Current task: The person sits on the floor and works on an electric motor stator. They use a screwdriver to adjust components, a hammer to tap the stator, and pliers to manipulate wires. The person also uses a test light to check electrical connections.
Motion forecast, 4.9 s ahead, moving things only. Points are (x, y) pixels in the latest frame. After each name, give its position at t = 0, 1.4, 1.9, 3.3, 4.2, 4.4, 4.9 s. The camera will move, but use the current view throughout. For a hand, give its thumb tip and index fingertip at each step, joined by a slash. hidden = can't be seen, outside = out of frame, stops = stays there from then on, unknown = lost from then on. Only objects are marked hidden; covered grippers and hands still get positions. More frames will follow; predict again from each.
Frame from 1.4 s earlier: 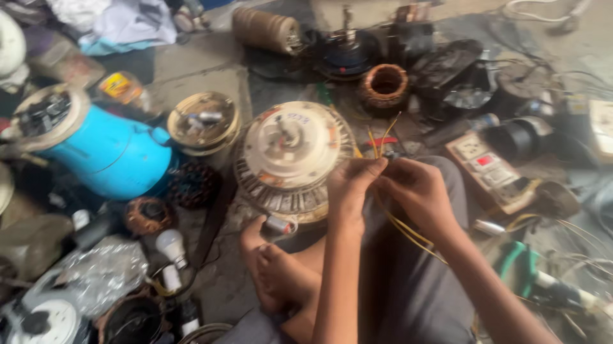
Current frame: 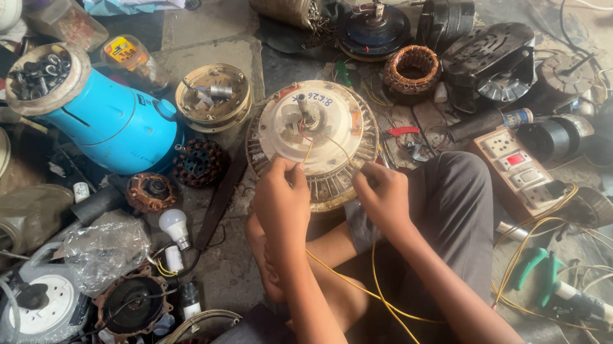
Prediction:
yellow test lead wires: (381, 294) (386, 303) (390, 305) (382, 303) (381, 295) (381, 295) (386, 267)
left hand: (299, 165)/(294, 167) (303, 165)/(297, 168) (308, 165)/(301, 167) (295, 157)/(291, 161) (294, 160)/(289, 162) (293, 161)/(288, 165) (288, 137)/(287, 138)
right hand: (359, 172)/(364, 178) (359, 155)/(362, 162) (364, 151)/(373, 160) (359, 164)/(365, 171) (345, 134)/(355, 136) (347, 133)/(357, 135) (351, 130)/(359, 131)

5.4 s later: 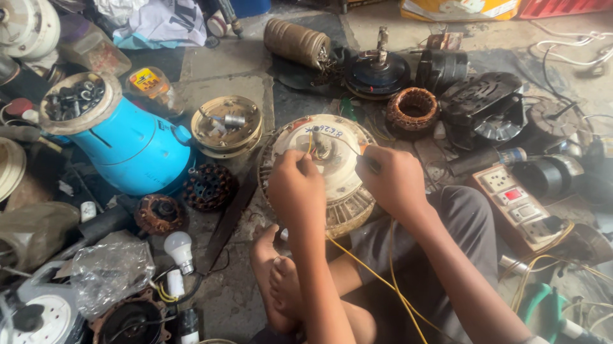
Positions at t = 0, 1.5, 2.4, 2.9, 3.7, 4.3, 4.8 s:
yellow test lead wires: (393, 285) (423, 272) (533, 232) (514, 272) (517, 262) stops
left hand: (305, 157)/(303, 159) (411, 170)/(417, 162) (322, 294)/(299, 311) (361, 310)/(329, 326) (371, 319)/(359, 320) (365, 336)/(351, 342) (364, 338)/(351, 340)
right hand: (362, 164)/(370, 164) (559, 222)/(571, 216) (507, 231)/(491, 219) (582, 271)/(577, 272) (497, 286)/(504, 263) (351, 226)/(368, 206) (370, 227)/(360, 211)

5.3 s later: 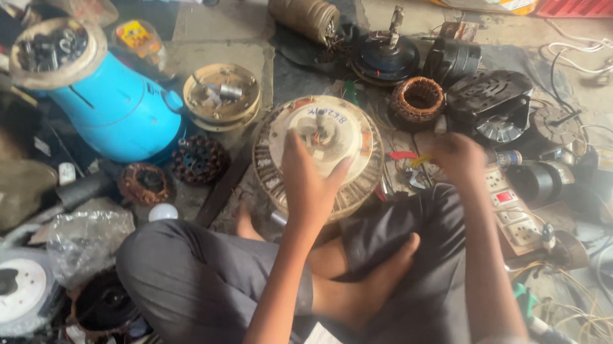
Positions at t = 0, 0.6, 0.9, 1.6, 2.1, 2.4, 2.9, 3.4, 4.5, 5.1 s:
yellow-handled screwdriver: (421, 160) (361, 152) (356, 152) (355, 157) (354, 148) (347, 143) (355, 139) (359, 131) (359, 136) (365, 139)
left hand: (350, 158)/(294, 126) (339, 134)/(341, 99) (338, 128)/(341, 97) (337, 127)/(339, 99) (333, 127)/(333, 98) (328, 129)/(325, 98) (327, 128)/(326, 94) (324, 134)/(318, 91) (322, 138)/(328, 91) (325, 140)/(337, 97)
right hand: (432, 150)/(437, 142) (371, 162)/(364, 150) (365, 160)/(358, 149) (366, 152)/(356, 158) (354, 161)/(352, 142) (348, 144)/(356, 160) (354, 144)/(354, 159) (366, 133)/(369, 136) (355, 139)/(363, 132) (375, 132)/(367, 130)

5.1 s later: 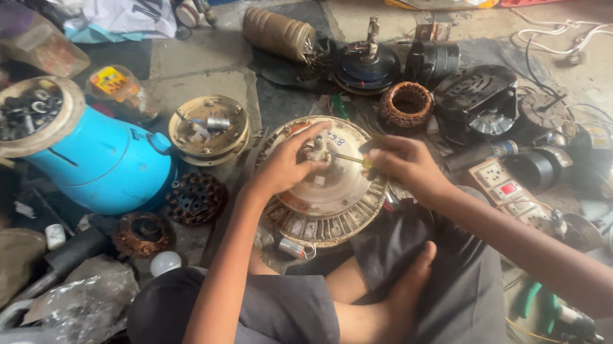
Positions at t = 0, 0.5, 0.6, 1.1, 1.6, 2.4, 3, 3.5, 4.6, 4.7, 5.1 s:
yellow-handled screwdriver: (364, 161) (359, 171) (358, 172) (365, 170) (356, 166) (364, 165) (369, 168) (370, 175) (359, 170) (361, 172) (360, 175)
left hand: (324, 167)/(329, 123) (324, 169)/(327, 122) (323, 170)/(327, 123) (322, 170)/(326, 123) (323, 169)/(323, 119) (326, 167)/(327, 118) (329, 164)/(329, 116) (325, 157)/(323, 120) (330, 152)/(323, 136) stops
right hand: (375, 154)/(365, 151) (364, 171)/(364, 185) (367, 169)/(367, 180) (363, 162)/(363, 182) (357, 187)/(355, 180) (364, 163)/(358, 184) (376, 160)/(370, 177) (367, 162)/(363, 177) (371, 170)/(363, 181) (370, 170)/(360, 185) (369, 170)/(357, 185)

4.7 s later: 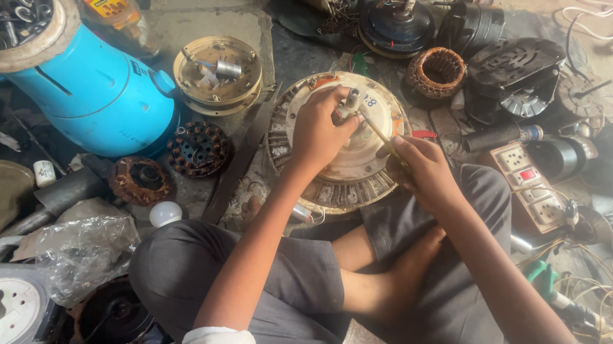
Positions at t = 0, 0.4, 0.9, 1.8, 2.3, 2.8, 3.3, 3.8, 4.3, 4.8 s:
yellow-handled screwdriver: (387, 142) (385, 146) (386, 147) (395, 137) (399, 132) (386, 138) (375, 97) (389, 83) (370, 89) (372, 90)
left hand: (359, 115)/(352, 96) (358, 116)/(353, 98) (357, 116)/(352, 96) (357, 116)/(349, 98) (361, 118)/(351, 98) (359, 117)/(352, 100) (357, 123)/(348, 94) (349, 128)/(343, 94) stops
right hand: (398, 140)/(383, 156) (396, 141)/(380, 156) (396, 142)/(381, 158) (394, 145)/(404, 138) (401, 136)/(417, 128) (388, 153)/(405, 140) (363, 109)/(370, 114) (374, 100)/(372, 105) (358, 112)/(362, 101) (362, 105)/(362, 109)

